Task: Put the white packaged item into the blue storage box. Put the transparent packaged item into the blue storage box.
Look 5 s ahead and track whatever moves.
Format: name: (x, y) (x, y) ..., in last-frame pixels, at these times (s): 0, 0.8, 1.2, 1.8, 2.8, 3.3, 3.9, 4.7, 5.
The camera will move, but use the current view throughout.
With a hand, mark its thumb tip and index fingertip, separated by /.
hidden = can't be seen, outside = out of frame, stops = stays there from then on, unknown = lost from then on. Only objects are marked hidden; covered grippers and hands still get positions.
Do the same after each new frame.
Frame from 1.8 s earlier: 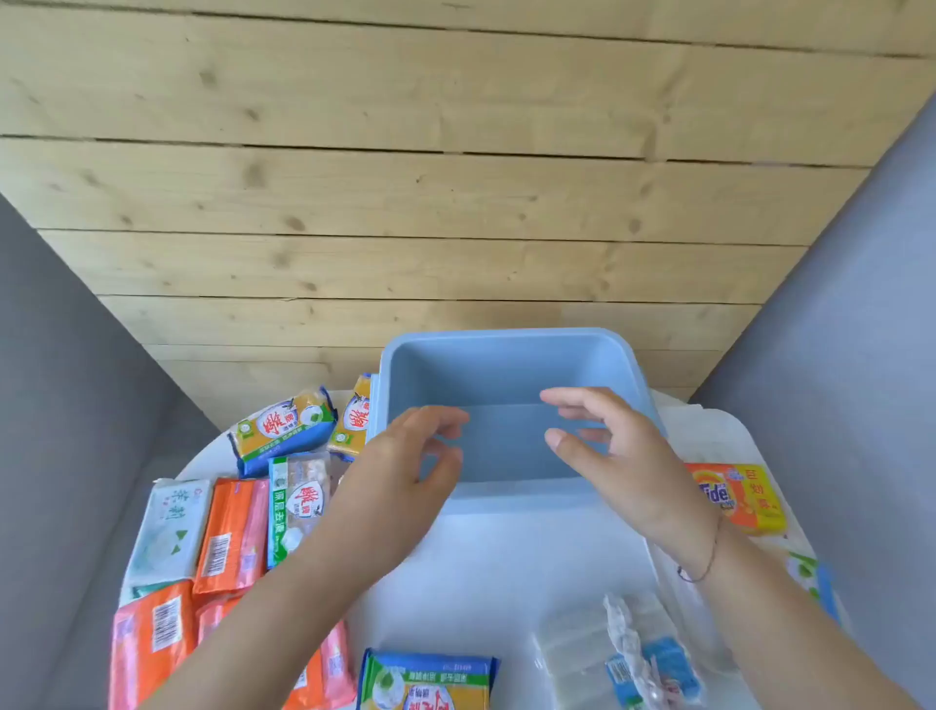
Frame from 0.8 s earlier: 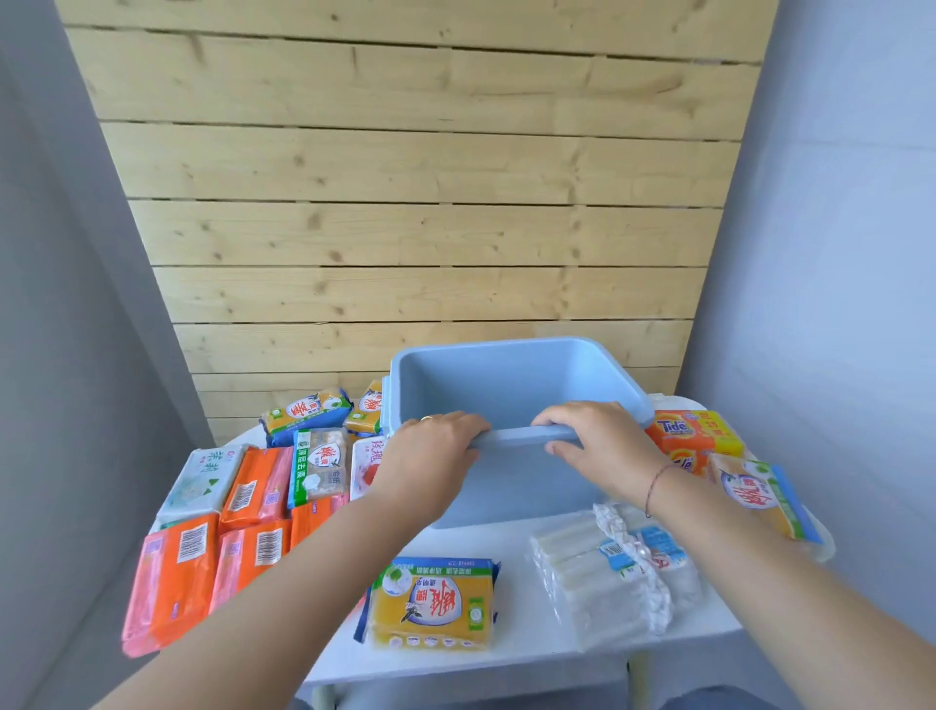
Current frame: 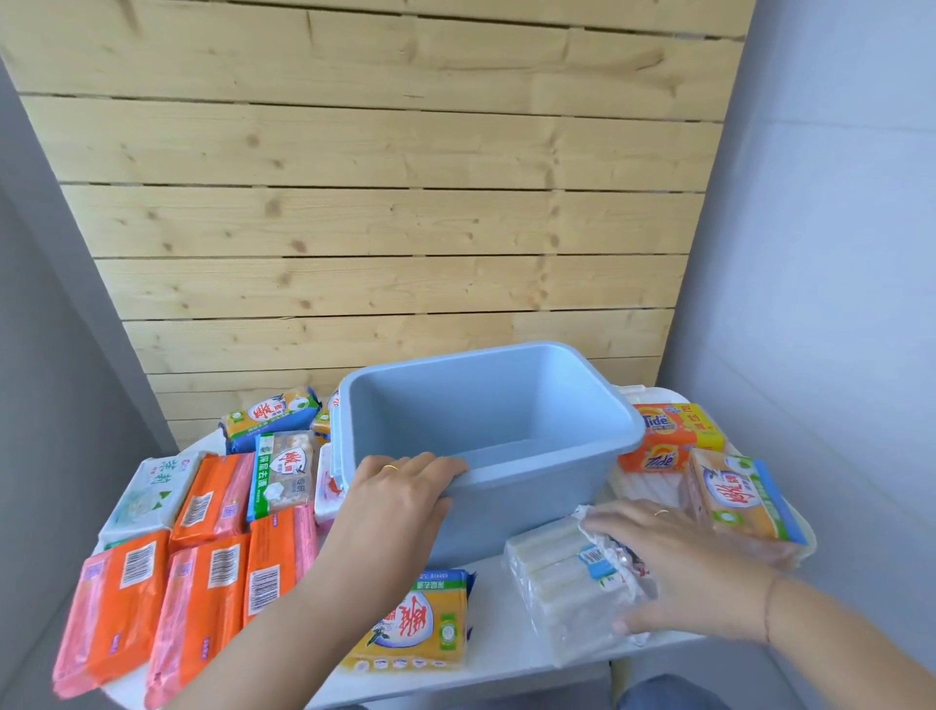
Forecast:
blue storage box: (487, 447) (487, 444) (518, 473) stops
pack of white soap bars: (578, 583) (570, 603) (595, 361) (518, 427) (549, 455) (574, 464) stops
clear multipack of amber soap: (741, 501) (741, 501) (741, 501) (741, 501) (741, 501) (741, 501) (745, 531) (501, 459) (502, 470)
left hand: (440, 496)/(462, 476) (461, 465)/(472, 447) (497, 486)/(508, 475) (435, 449)/(449, 438) (425, 455)/(429, 477) (410, 464)/(421, 487) (410, 460)/(417, 494) (494, 472)/(474, 412) (478, 483)/(483, 486)
right hand: (607, 626)/(568, 520) (605, 679)/(575, 541) (579, 442)/(600, 275) (498, 454)/(549, 390) (570, 463)/(521, 449) (549, 425)/(527, 406) (675, 492)/(719, 465) (450, 427)/(490, 399) (498, 442)/(511, 440)

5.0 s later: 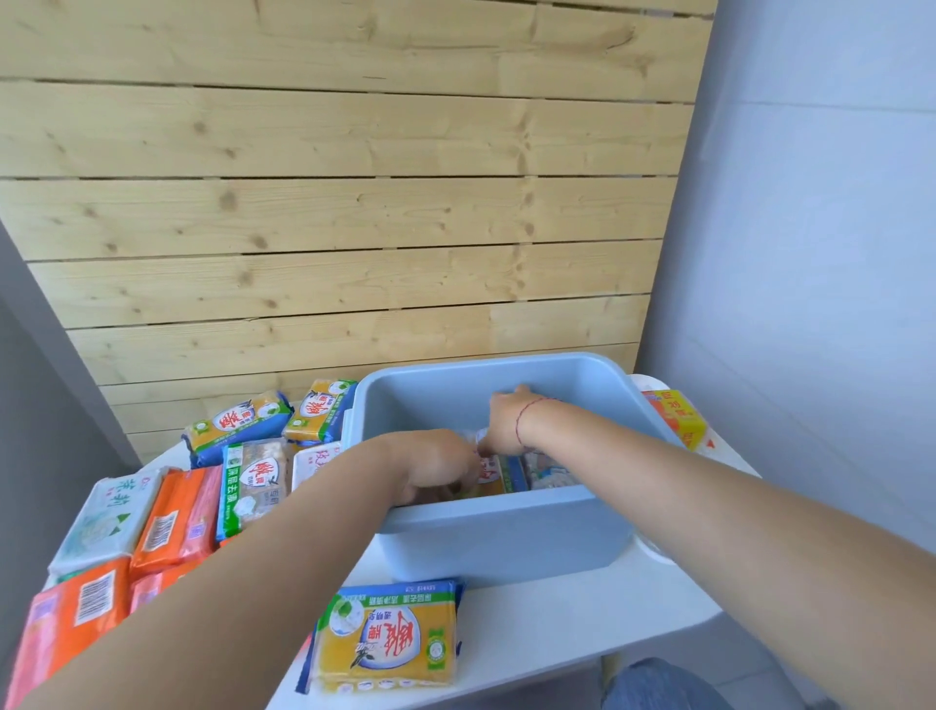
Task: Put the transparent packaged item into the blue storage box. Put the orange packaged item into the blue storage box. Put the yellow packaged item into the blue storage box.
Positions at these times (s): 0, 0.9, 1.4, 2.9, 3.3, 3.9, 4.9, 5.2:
blue storage box: (509, 471) (509, 471) (509, 471) (509, 471) (509, 471) (509, 471) (504, 504) (498, 530)
clear multipack of amber soap: (486, 471) (509, 461) (483, 503) stops
orange Tide soap pack: (676, 417) (680, 427) (514, 352) (386, 563) stops
large yellow soap pack: (386, 635) (386, 635) (386, 635) (386, 635) (403, 653) (512, 376) (593, 470) (596, 498)
left hand: (461, 487)/(466, 491) (469, 495)/(476, 501) (375, 355)/(398, 334) (401, 619)/(378, 613) (405, 696)/(395, 589) (513, 321)/(531, 353) (514, 551)/(498, 543) (519, 605)/(475, 600)
right hand: (480, 442)/(494, 438) (638, 430)/(637, 412) (481, 315)/(499, 319) (424, 430)/(418, 436) (446, 443)/(447, 452) (563, 275)/(534, 328) (569, 457)/(542, 408) (565, 461)/(577, 438)

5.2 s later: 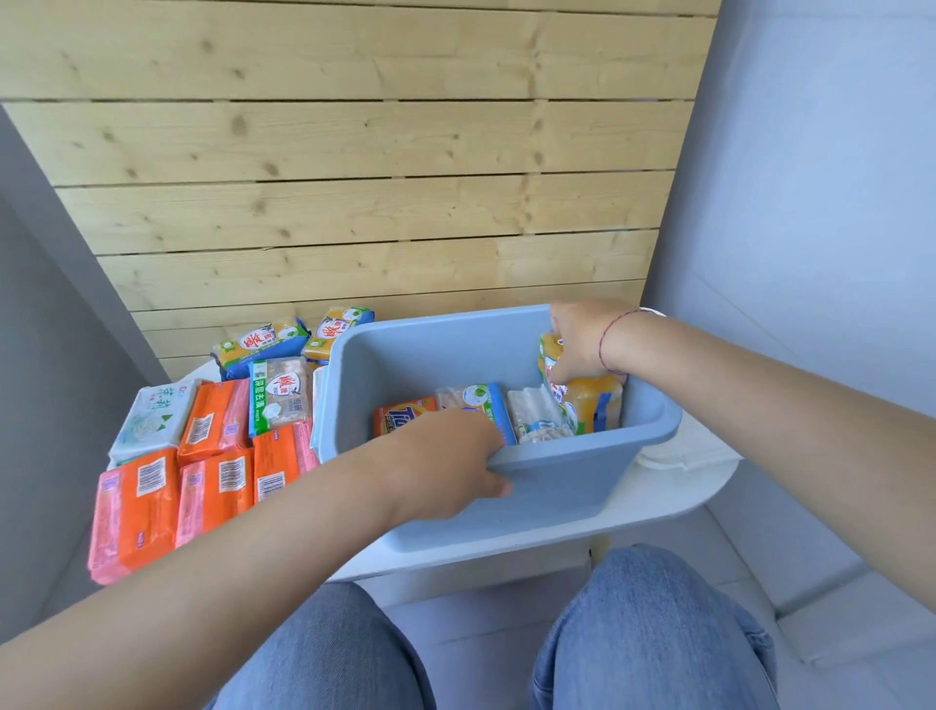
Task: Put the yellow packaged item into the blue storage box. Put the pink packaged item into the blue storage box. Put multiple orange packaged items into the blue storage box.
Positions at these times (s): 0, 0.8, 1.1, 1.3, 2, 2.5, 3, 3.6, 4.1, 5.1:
large yellow soap pack: (582, 385) (574, 411) stops
orange and pink soap pack: (285, 461) (285, 461) (285, 461) (278, 496) (260, 443) (380, 304) (549, 383) (552, 398) (550, 381) (550, 381)
orange and pink soap pack: (215, 495) (215, 495) (215, 495) (215, 495) (215, 495) (215, 495) (215, 495) (214, 517) (213, 528) (472, 372)
left hand: (512, 476)/(474, 471) (508, 446)/(486, 472) (300, 425)/(307, 382) (317, 533)/(320, 421) (317, 473)/(281, 356) (440, 346)/(386, 202) (540, 420)/(550, 401) (444, 330)/(467, 309) (275, 532)/(240, 457) (481, 327)/(473, 329)
right hand: (560, 368)/(572, 349) (575, 366)/(559, 366) (467, 393)/(474, 388) (447, 413)/(451, 402) (455, 399)/(458, 387) (463, 242)/(444, 278) (529, 355)/(532, 318) (541, 358)/(526, 292) (507, 393)/(503, 399) (474, 312)/(461, 349)

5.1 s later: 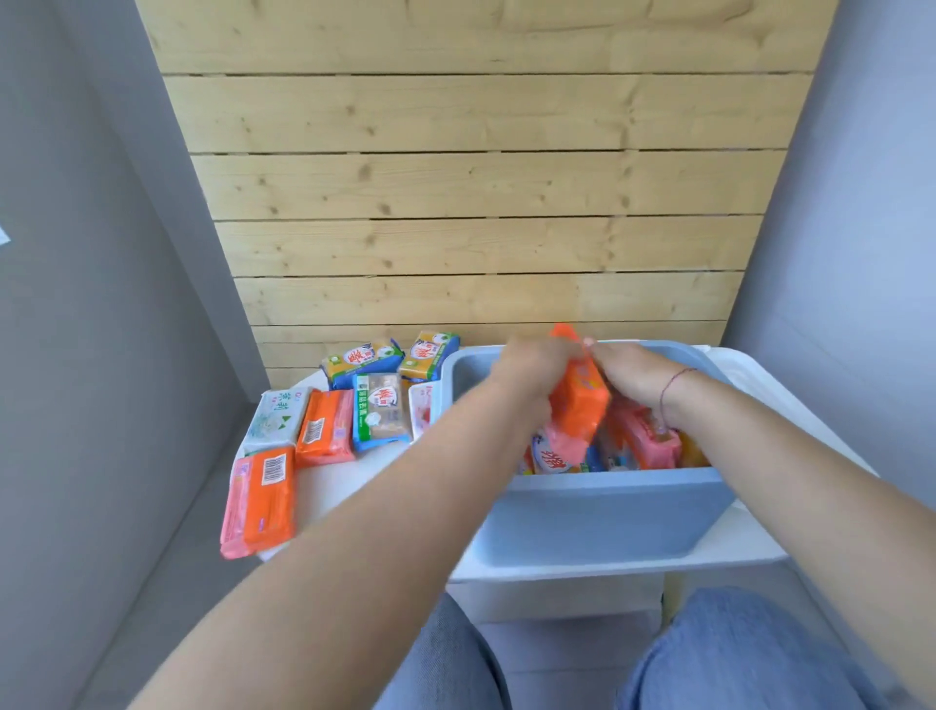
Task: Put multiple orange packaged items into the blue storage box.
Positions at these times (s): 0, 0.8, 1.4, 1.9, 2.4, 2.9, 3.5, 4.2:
orange and pink soap pack: (575, 395) (614, 418) (620, 399) stops
orange and pink soap pack: (259, 501) (259, 501) (263, 476) (520, 350) (575, 421) (594, 457) stops
orange and pink soap pack: (326, 425) (326, 425) (326, 425) (326, 425) (326, 425) (332, 422) (340, 418) (562, 415)
left hand: (584, 355)/(572, 356) (393, 341)/(423, 331) (288, 494)/(242, 492) (521, 348)/(554, 361) (497, 368)/(519, 365) (360, 474)/(342, 390) (378, 434)/(341, 366) (568, 435)/(546, 365)
right hand: (574, 341)/(558, 375) (561, 425)/(578, 436) (436, 403)/(448, 382) (532, 314)/(507, 345) (570, 402)/(567, 375) (456, 345)/(452, 329) (438, 362)/(442, 340) (533, 393)/(540, 380)

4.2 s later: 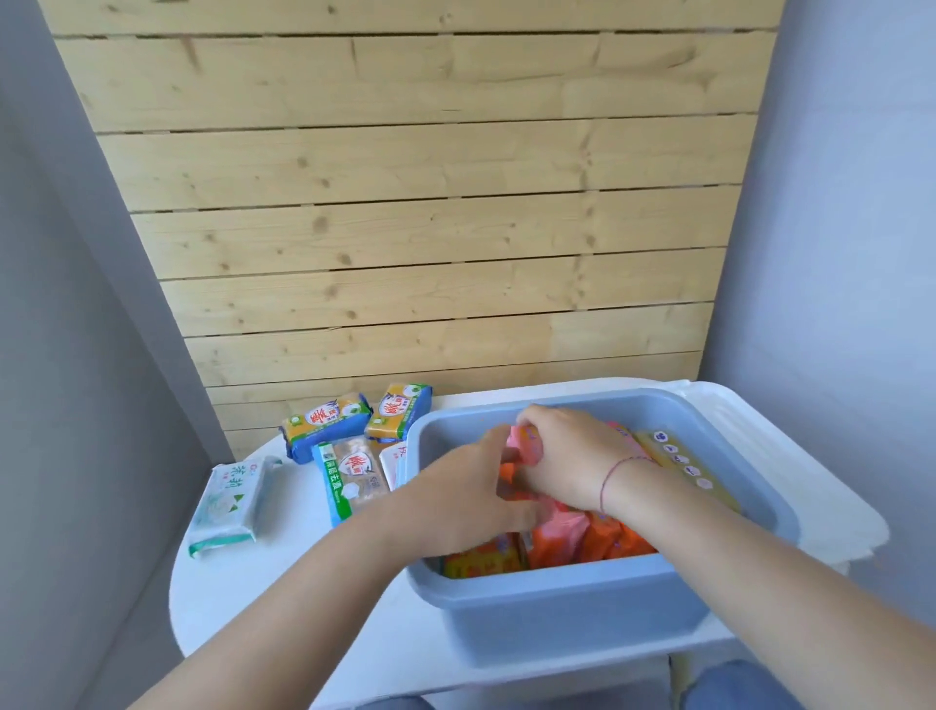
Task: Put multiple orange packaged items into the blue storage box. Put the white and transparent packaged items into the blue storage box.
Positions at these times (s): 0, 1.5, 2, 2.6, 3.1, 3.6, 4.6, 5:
orange and pink soap pack: (541, 498) (548, 528) stops
white and green soap pack: (228, 505) (395, 394) (499, 500) (484, 517) (503, 527) stops
clear-wrapped tan soap with green stripe: (351, 477) (351, 477) (351, 477) (353, 494) (349, 452) (460, 512) (459, 524) (459, 524)
left hand: (551, 513)/(521, 427) (398, 370)/(421, 388) (328, 450)/(332, 449) (387, 498)/(366, 464) (374, 393)/(372, 397) (476, 452)/(489, 465) (519, 447)/(508, 472) (537, 448)/(532, 478)
right hand: (509, 460)/(517, 443) (424, 345)/(426, 351) (483, 464)/(495, 396) (461, 484)/(491, 433) (439, 393)/(445, 369) (464, 469)/(461, 428) (559, 414)/(571, 435) (581, 418)/(584, 439)

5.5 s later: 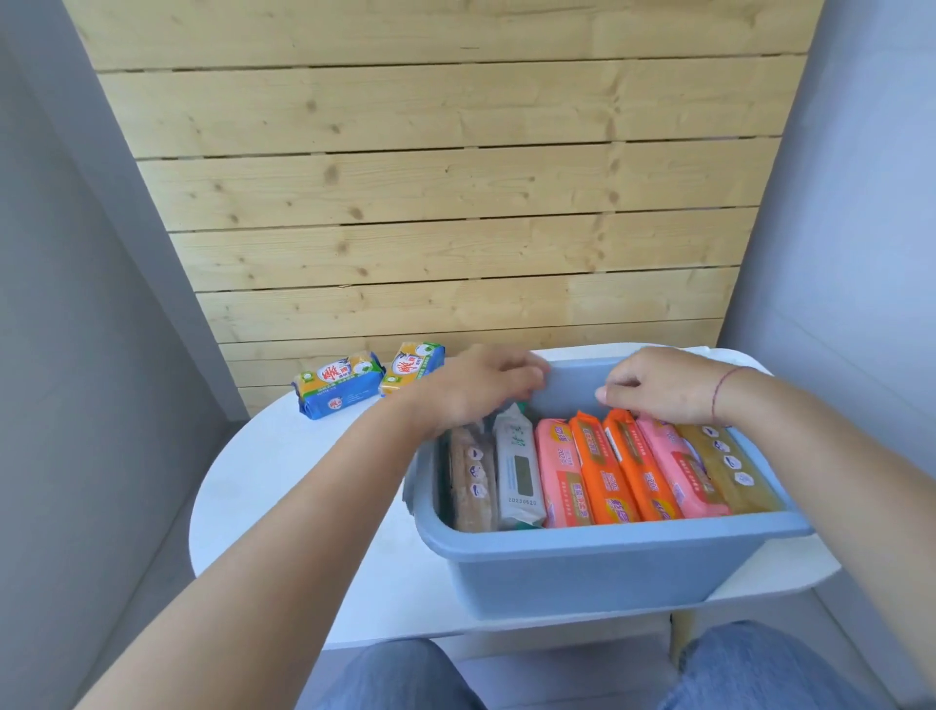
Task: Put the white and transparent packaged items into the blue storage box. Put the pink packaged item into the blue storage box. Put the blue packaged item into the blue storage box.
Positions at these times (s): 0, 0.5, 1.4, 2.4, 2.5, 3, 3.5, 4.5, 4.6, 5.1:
pink and white rose soap pack: hidden (411, 423) (368, 331) (616, 386) (627, 387) (625, 405) (617, 406) (599, 407) stops
blue and yellow soap pack: (338, 384) (338, 384) (338, 384) (338, 384) (338, 384) (338, 384) (338, 384) (458, 308) (507, 333) (519, 403)
left hand: (537, 373)/(552, 376) (419, 421)/(422, 389) (418, 340)/(360, 298) (615, 453)/(578, 409) (618, 443)/(594, 405) (627, 439)/(605, 419) (364, 344)/(360, 315) (474, 311)/(473, 292) (526, 338)/(523, 318) (517, 389)/(513, 386)
right hand: (594, 388)/(635, 409) (512, 400)/(513, 415) (507, 322)/(492, 322) (632, 394)/(614, 358) (652, 380)/(637, 361) (696, 396)/(657, 413) (533, 391)/(513, 398) (540, 348)/(542, 274) (536, 372)/(514, 292) (522, 418)/(504, 364)

